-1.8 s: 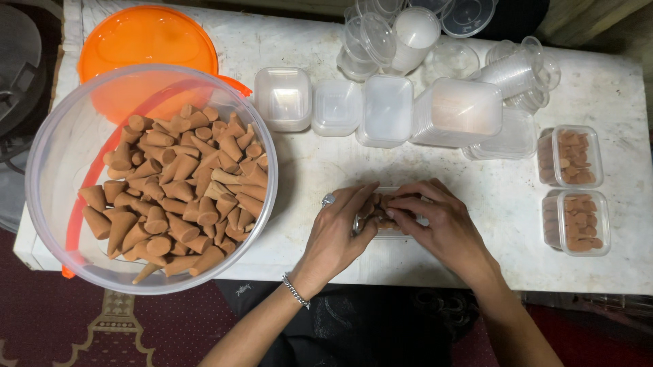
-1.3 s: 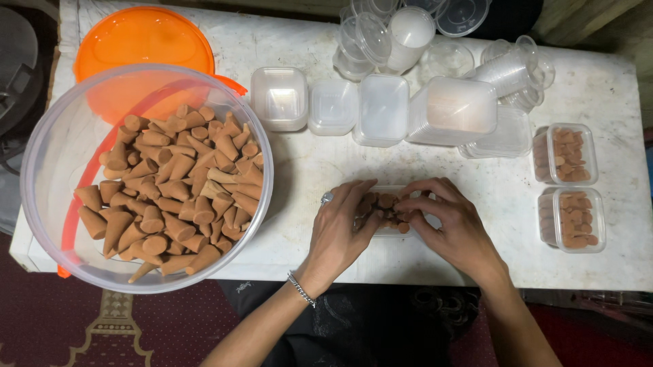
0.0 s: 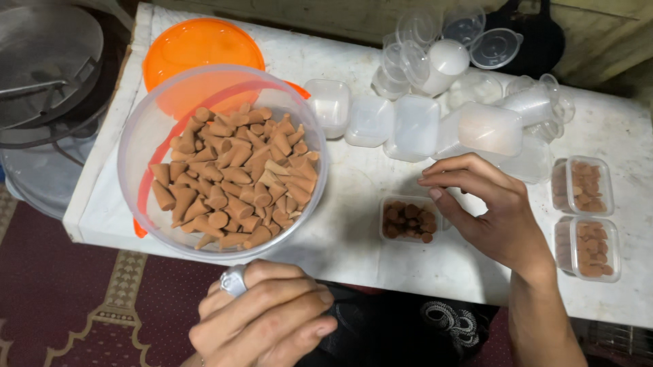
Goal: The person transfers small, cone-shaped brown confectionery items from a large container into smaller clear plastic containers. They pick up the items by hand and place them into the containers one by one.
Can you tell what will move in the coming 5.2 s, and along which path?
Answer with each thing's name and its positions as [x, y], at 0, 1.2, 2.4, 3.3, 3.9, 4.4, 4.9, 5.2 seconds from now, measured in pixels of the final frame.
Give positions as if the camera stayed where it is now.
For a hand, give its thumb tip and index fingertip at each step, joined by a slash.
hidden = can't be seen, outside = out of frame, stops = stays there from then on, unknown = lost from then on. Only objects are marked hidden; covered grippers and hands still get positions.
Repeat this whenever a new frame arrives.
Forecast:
brown cone-shaped piece: hidden hidden hidden [129, 178] [277, 178] [406, 237] [404, 228] [410, 230]
brown cone-shaped piece: hidden hidden hidden [256, 131] [374, 175] [435, 223] [419, 224] hidden
left hand: [336, 316]/[332, 299] [166, 151]/[161, 137] [187, 182]/[196, 168] [174, 163]/[163, 169] [259, 204]/[252, 126] [395, 250]/[409, 226] [400, 232]/[393, 215] [407, 235]/[401, 230]
right hand: [432, 190]/[421, 184] [239, 138]/[233, 139] [243, 134]/[247, 136] [264, 133]/[270, 126] [374, 184]/[359, 163] [434, 236]/[428, 218] [418, 233]/[418, 226] [418, 232]/[416, 225]

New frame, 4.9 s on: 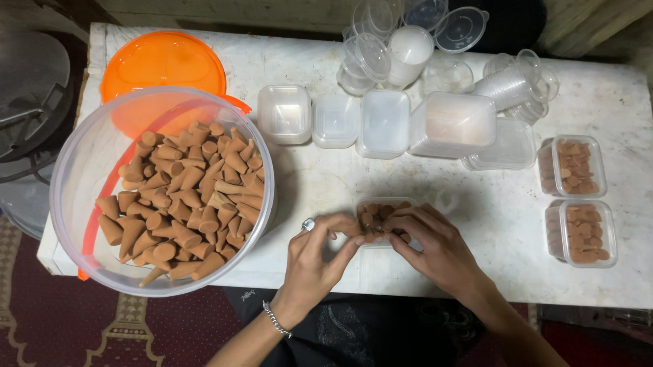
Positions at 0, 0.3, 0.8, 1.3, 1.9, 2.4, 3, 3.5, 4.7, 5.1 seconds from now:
left hand: [363, 240]/[353, 223] [372, 241]/[364, 237] [392, 240]/[385, 236] [395, 245]/[386, 239] [390, 244]/[390, 239] [389, 253]/[375, 218] [384, 252]/[373, 199] [387, 243]/[376, 205] [390, 236]/[392, 232] [390, 236]/[391, 231]
right hand: [389, 236]/[387, 228] [389, 234]/[386, 227] [407, 234]/[388, 224] [408, 231]/[394, 223] [401, 225]/[392, 214] [391, 250]/[398, 235] [384, 238]/[397, 239] [406, 225]/[402, 220] [406, 235]/[401, 219] [401, 233]/[401, 222]

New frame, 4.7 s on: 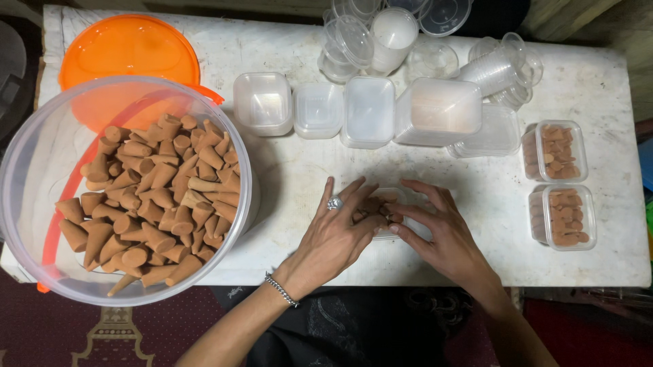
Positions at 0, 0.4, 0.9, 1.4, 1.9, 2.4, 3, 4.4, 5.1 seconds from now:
brown cone-shaped piece: hidden hidden hidden hidden hidden hidden hidden [355, 198] [389, 209]
left hand: [378, 228]/[379, 224] [378, 228]/[378, 224] [382, 228]/[377, 221] [380, 230]/[377, 214] outside/[250, 344] [14, 287]/outside [10, 227]/outside [276, 299]/[269, 283] [371, 250]/[360, 185]
right hand: [393, 227]/[388, 210] [388, 225]/[388, 214] [386, 226]/[386, 211] [396, 220]/[387, 204] [367, 209]/[357, 190] [185, 178]/[170, 162] [166, 172]/[161, 176] [354, 203]/[351, 188] [393, 215]/[391, 207]

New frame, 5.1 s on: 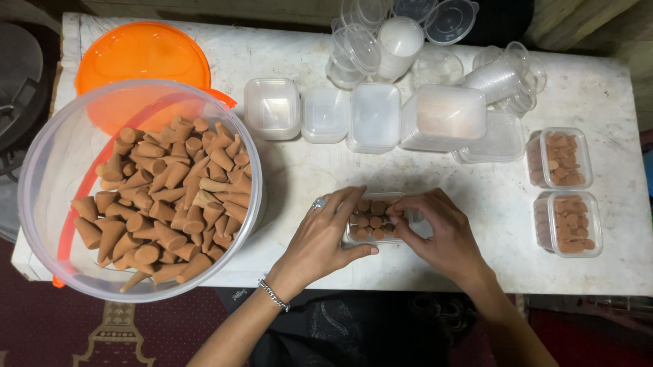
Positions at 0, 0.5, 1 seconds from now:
left hand: [374, 253]/[364, 188] [372, 250]/[363, 190] [384, 250]/[379, 215]

